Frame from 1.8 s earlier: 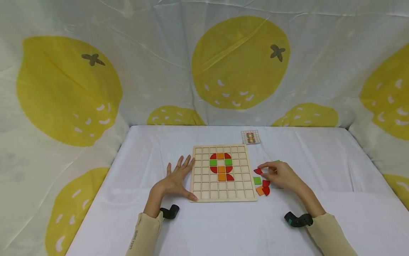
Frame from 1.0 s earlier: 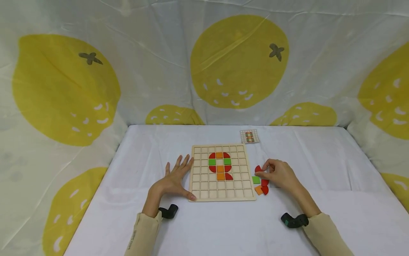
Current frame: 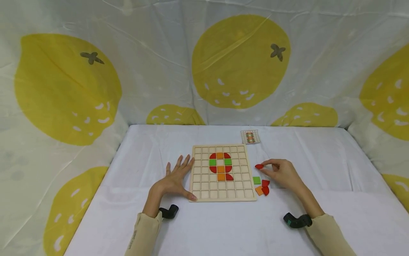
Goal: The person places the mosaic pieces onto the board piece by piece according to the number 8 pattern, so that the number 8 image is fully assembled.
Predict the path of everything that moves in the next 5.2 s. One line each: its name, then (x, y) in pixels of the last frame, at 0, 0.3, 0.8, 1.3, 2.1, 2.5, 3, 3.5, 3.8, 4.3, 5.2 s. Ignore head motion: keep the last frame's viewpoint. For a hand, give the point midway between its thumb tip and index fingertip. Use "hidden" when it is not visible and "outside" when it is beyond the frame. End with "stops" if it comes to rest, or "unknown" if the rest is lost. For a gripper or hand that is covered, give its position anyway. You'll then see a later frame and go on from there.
red quarter-circle tile: (259, 166) (245, 171) (218, 177) (214, 178) stops
right hand: (256, 170) (243, 174) (215, 179) (212, 179) (211, 177) (220, 177) (248, 176) (259, 179) stops

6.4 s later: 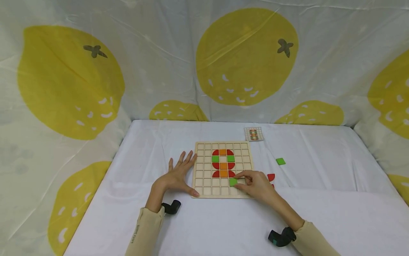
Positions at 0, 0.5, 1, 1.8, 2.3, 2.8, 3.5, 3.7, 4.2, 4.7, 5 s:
red quarter-circle tile: (271, 176) (271, 176) (271, 177) (272, 177) (270, 176) (250, 183) (235, 189) stops
right hand: (230, 183) (230, 183) (250, 177) (267, 179) (266, 179) (245, 186) (231, 192) (230, 192) (229, 191) (237, 186) (253, 184)

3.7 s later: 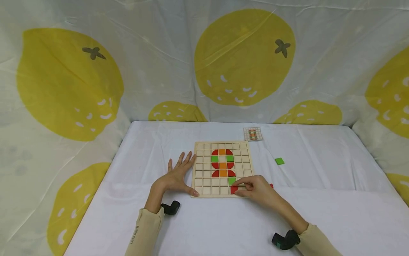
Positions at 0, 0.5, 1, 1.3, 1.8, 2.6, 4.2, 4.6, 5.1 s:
orange square tile: (262, 189) (262, 189) (262, 189) (262, 189) (262, 189) (264, 187) (227, 189) stops
right hand: (230, 192) (228, 191) (237, 186) (252, 184) (263, 188) (261, 190) (224, 192) stops

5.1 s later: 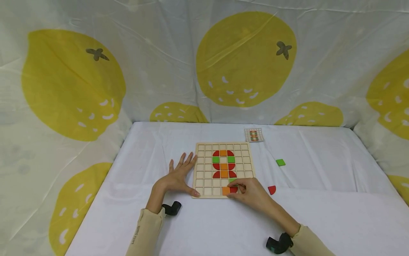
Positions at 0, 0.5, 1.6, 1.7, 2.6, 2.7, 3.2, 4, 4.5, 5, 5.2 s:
red quarter-circle tile: (272, 190) (272, 190) (272, 190) (272, 190) (271, 186) (271, 187) (273, 189) (248, 186) (227, 191) (217, 191) (217, 191)
right hand: (223, 193) (223, 193) (257, 189) (260, 189) (265, 189) (265, 189) (269, 190) (246, 190) (223, 194) (214, 194) (214, 193)

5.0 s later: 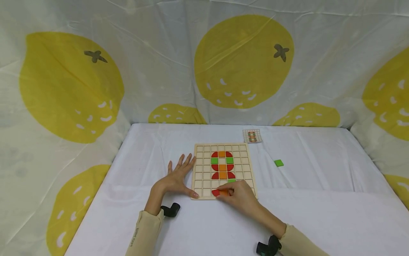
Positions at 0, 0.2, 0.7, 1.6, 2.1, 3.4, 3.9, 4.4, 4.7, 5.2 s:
right hand: (213, 195) (212, 195) (213, 193) (222, 185) (254, 164) (276, 164) (278, 163) (277, 164) stops

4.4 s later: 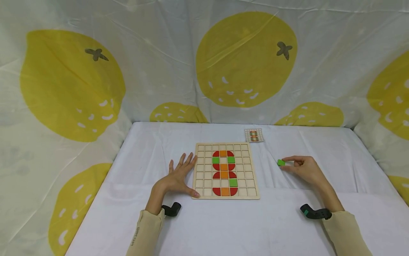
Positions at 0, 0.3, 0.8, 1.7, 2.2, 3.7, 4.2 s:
green square tile: (281, 163) (280, 163) (277, 163) (241, 173) (226, 180) (216, 183) (216, 183)
right hand: (279, 164) (278, 165) (276, 165) (239, 175) (222, 183) (214, 185) (213, 182)

